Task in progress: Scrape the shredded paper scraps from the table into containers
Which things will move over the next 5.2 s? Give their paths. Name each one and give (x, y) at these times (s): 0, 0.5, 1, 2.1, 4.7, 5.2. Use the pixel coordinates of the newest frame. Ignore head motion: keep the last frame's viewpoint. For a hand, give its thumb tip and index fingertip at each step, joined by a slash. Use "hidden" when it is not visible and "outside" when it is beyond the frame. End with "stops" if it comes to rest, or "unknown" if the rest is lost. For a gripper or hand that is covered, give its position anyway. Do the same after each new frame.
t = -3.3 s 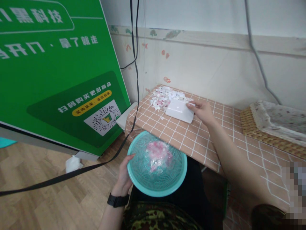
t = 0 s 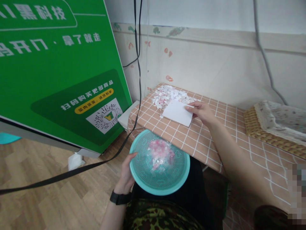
white scraper card: (178, 112) (174, 113) (166, 116) (183, 118) (214, 108) (205, 100)
teal plastic colander: (160, 162) (159, 163) (158, 163) (170, 177) (176, 178) (175, 176)
left hand: (138, 154)/(140, 154) (138, 154)/(139, 155) (137, 153)/(139, 154) (151, 161)/(153, 163) (158, 162)/(161, 163) (158, 161)/(161, 162)
right hand: (185, 108)/(185, 107) (181, 109)/(181, 109) (174, 115)/(174, 116) (188, 129)/(188, 129) (219, 107)/(218, 104) (211, 101)/(212, 99)

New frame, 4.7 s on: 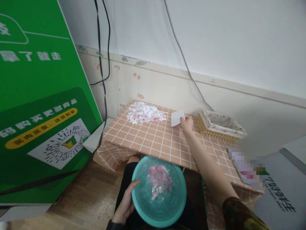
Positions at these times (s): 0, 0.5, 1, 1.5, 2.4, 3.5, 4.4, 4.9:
white scraper card: (178, 118) (171, 113) (174, 114) (177, 115) (174, 117) (175, 121) (172, 121) (171, 120)
right hand: (181, 117)/(180, 115) (175, 113)/(175, 112) unknown

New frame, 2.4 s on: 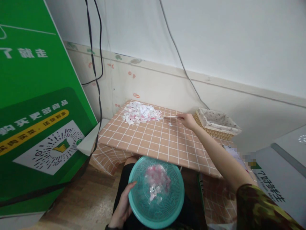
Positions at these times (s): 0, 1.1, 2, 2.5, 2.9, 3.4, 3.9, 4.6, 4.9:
white scraper card: (171, 117) (172, 121) (169, 120) (168, 120) (168, 119) (167, 119) (166, 119) (172, 121) (176, 123)

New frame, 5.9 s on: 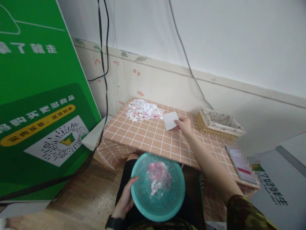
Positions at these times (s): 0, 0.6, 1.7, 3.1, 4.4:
white scraper card: (171, 121) (168, 119) (162, 120) (165, 125) (167, 125)
right hand: (175, 121)/(174, 119) (172, 120)/(171, 116) (168, 117)/(164, 116) (170, 123)/(165, 122) (172, 122)/(168, 123)

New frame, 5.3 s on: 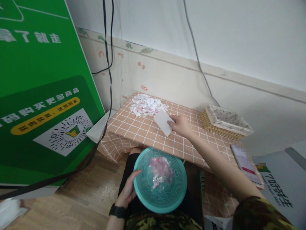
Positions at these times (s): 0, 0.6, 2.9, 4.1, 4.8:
white scraper card: (164, 123) (164, 123) (180, 119) (170, 117) (171, 118)
right hand: (170, 122)/(167, 121) (170, 122)/(167, 119) (185, 119)/(184, 115) (177, 117)/(173, 114) (177, 117)/(173, 115)

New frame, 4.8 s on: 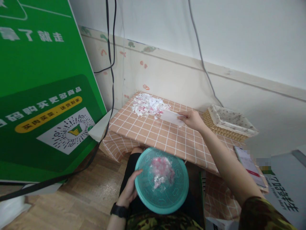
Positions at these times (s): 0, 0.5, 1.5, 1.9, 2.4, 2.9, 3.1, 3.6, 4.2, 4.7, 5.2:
white scraper card: (173, 118) (170, 118) (162, 120) (170, 121) (171, 127) (166, 134) (163, 141) (168, 126) (170, 116) (169, 111) (170, 115)
teal plastic colander: (162, 181) (162, 181) (155, 177) (153, 177) (150, 174) (149, 171) (150, 170) (149, 169) stops
left hand: (143, 171)/(147, 171) (143, 170)/(146, 172) (135, 168)/(137, 168) (133, 170)/(135, 169) (131, 173)/(134, 170) (128, 165)/(130, 165) (127, 163)/(131, 163) (128, 166)/(132, 162) (126, 162)/(128, 162) stops
right hand: (180, 117)/(176, 115) (177, 117)/(173, 114) (170, 121)/(166, 118) (177, 119)/(173, 115) (177, 123)/(173, 120) (173, 129)/(168, 126) (170, 136)/(164, 134) (175, 122)/(171, 120) (176, 112)/(172, 110) (174, 107)/(169, 106) (175, 110)/(170, 109)

